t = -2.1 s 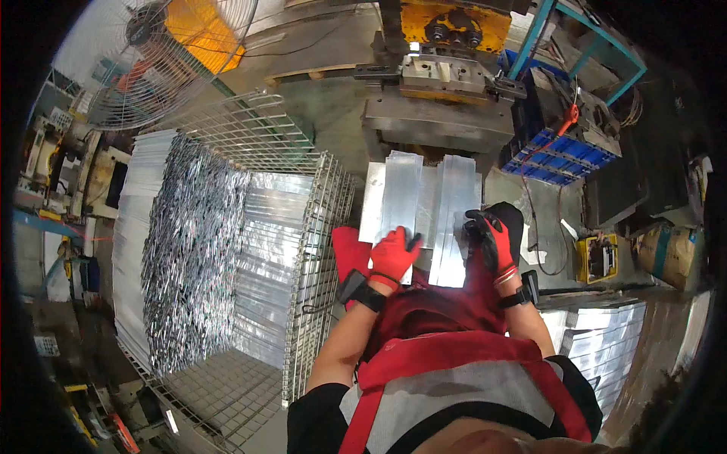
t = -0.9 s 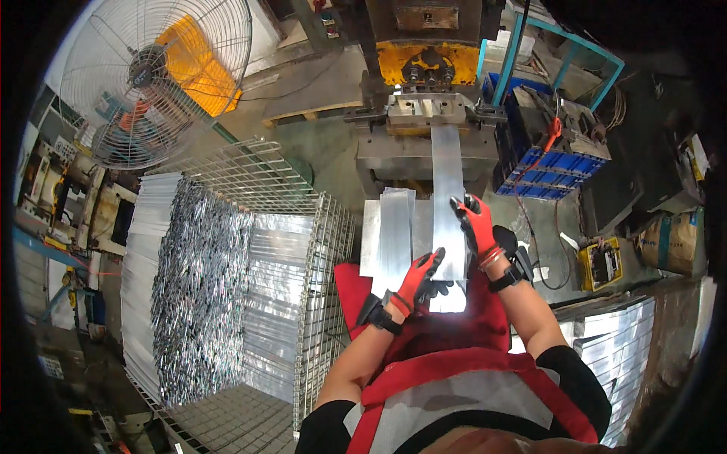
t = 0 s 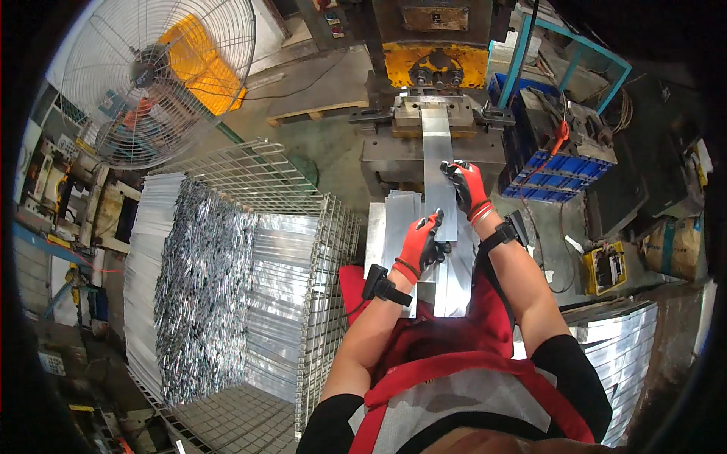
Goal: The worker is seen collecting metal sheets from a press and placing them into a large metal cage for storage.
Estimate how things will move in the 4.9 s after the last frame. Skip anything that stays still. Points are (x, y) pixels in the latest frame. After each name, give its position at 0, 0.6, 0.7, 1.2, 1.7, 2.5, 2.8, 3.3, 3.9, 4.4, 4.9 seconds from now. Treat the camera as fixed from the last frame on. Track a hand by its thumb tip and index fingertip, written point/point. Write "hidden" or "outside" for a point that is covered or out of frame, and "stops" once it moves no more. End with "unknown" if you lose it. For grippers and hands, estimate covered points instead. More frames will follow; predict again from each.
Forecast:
flat metal strip: (440, 170) (439, 165) (437, 171) (453, 225) (446, 172) (438, 169) (439, 172) (446, 223) (403, 240) (399, 244) hidden
left hand: (433, 217)/(442, 214) (435, 217)/(443, 217) (428, 226)/(436, 225) (398, 263)/(396, 242) (436, 229)/(447, 236) (434, 216)/(444, 227) (436, 216)/(445, 226) (438, 282)/(454, 282) (418, 294)/(388, 287) (436, 289)/(413, 276) (476, 286)/(457, 261)
right hand: (446, 166)/(448, 171) (445, 165)/(449, 172) (447, 171)/(447, 175) (465, 232)/(457, 215) (450, 166)/(454, 173) (444, 160)/(440, 160) (444, 161)/(441, 162) (466, 230)/(447, 224) (474, 250)/(457, 248) (480, 253)/(466, 247) (489, 250)/(480, 241)

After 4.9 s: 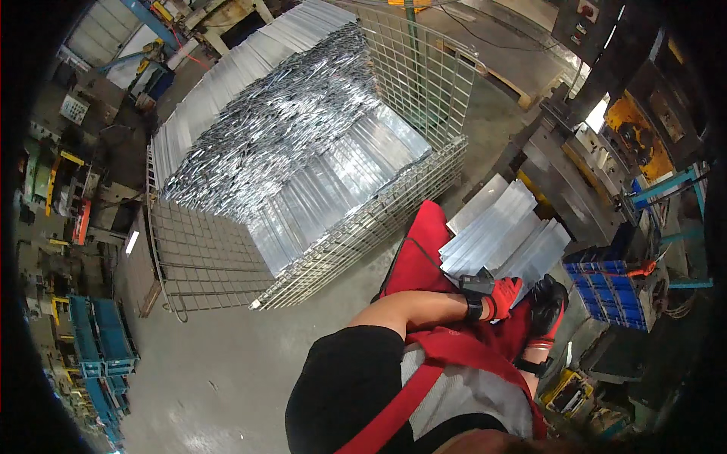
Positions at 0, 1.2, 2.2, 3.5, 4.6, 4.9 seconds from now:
flat metal strip: (534, 261) (563, 239) (577, 202) (568, 241) (580, 203) (575, 207)
left hand: (511, 309)/(520, 278) (523, 259)/(525, 261) (548, 223)/(550, 229) (512, 189)/(512, 184) (551, 222)/(551, 230) (552, 226)/(550, 236)
right hand: (555, 292)/(553, 280) (567, 237)/(565, 246) (585, 201)/(582, 201) (558, 264)/(565, 256) (586, 203)/(582, 203) (581, 203)/(578, 206)

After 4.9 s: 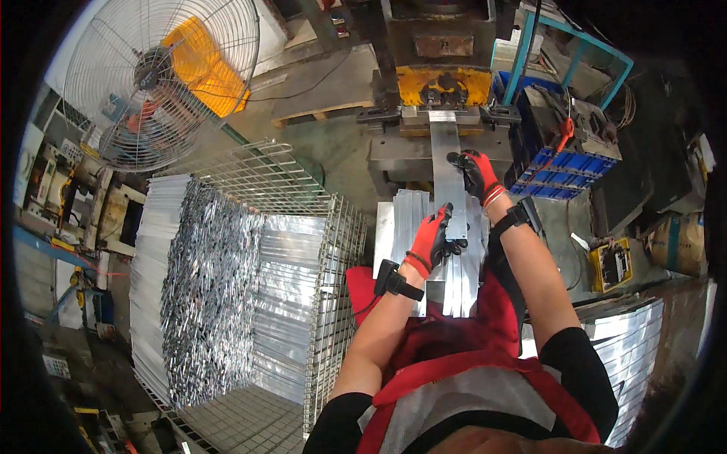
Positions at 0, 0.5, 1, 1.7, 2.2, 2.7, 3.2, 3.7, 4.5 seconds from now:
flat metal strip: (448, 176) (458, 201) (444, 250) (415, 244) (415, 244) (415, 244) hidden hidden hidden
flat metal strip: hidden hidden hidden hidden (466, 246) (462, 247) (466, 250) (491, 227) (466, 214)
left hand: (446, 208)/(454, 214) (453, 263)/(465, 252) (432, 285)/(427, 285) (430, 281)/(412, 276) (471, 294)/(449, 264) (470, 298)/(445, 266) (444, 289)/(430, 279) (468, 278)/(460, 273) (455, 263)/(462, 262)
right hand: (454, 162)/(455, 166) (487, 198)/(469, 193) (461, 252)/(456, 252) (495, 249)/(486, 247) (494, 252)/(485, 250) (489, 250)/(479, 248) (477, 247)/(468, 246) (460, 246)/(465, 242) (465, 211)/(458, 209)

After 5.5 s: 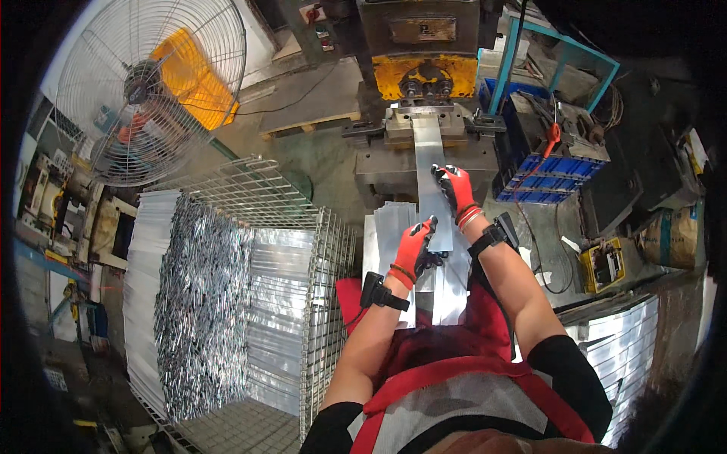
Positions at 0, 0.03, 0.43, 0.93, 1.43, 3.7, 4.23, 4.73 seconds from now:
flat metal strip: (432, 179) (433, 179) (435, 187) (436, 192) (436, 241) (438, 251) (402, 259) hidden
left hand: (429, 220)/(433, 229) (429, 219)/(433, 229) (431, 220)/(439, 228) (427, 242)/(429, 246) (404, 258)/(398, 235) (441, 306)/(441, 297) (413, 303)/(383, 292) (417, 296)/(385, 284)
right hand: (440, 171)/(442, 180) (440, 171)/(441, 180) (440, 171)/(440, 180) (445, 184)/(447, 187) (459, 241)/(459, 232) (452, 244)/(438, 245) (450, 262)/(439, 264) (422, 281)/(420, 274)

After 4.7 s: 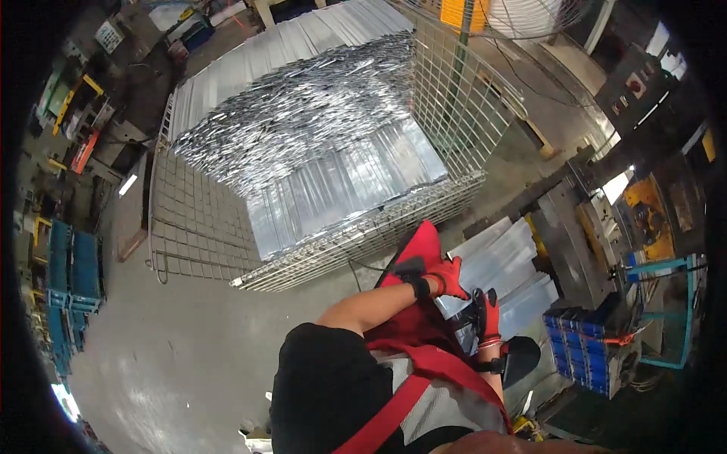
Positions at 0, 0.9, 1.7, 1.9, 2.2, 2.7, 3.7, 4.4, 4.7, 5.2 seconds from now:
stack of metal strips: (488, 263) (488, 264) (482, 285) (481, 286) (480, 288) (479, 288) (483, 292) (532, 282) (520, 288) (494, 298)
left hand: (465, 298)/(455, 263) (446, 283)/(449, 283) (438, 296)/(443, 304) (437, 297)/(443, 304) (430, 298)/(436, 305) (447, 312)/(447, 290) (439, 307)/(448, 304) (488, 303)/(496, 279) (481, 311)/(488, 285) (464, 323)/(463, 283)
right hand: (478, 294)/(480, 287) (447, 294)/(463, 293) (469, 308)/(471, 291) (469, 312)/(469, 296) (482, 309)/(477, 295) (472, 314)/(467, 298) (475, 304)/(462, 290) (516, 306)/(516, 288) (510, 303)/(504, 291) (484, 318)/(485, 301)

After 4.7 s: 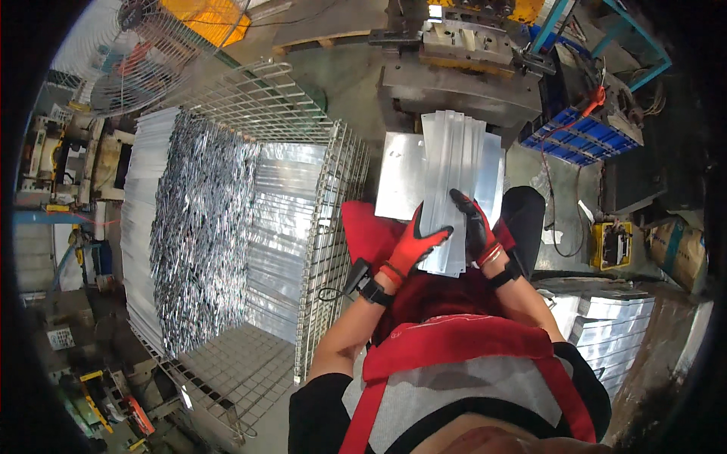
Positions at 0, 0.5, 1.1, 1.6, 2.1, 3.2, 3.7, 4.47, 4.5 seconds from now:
stack of metal strips: (450, 191) (434, 224) (433, 224) (434, 225) (433, 223) (393, 205) (324, 200) (252, 193) (255, 195)
left hand: (445, 235)/(432, 205) (441, 260)/(410, 227) (436, 270)/(425, 231) (440, 257)/(437, 240) (445, 258)/(449, 238) (411, 256)/(407, 233) (355, 240)/(354, 219) (268, 206)/(273, 199) (270, 202)/(275, 195)
right hand: (463, 201)/(451, 193) (454, 237)/(442, 220) (451, 235)/(435, 223) (451, 232)/(437, 223) (467, 227)/(456, 213) (441, 234)/(432, 212) (381, 224)/(373, 204) (277, 189)/(278, 189) (277, 187)/(279, 187)

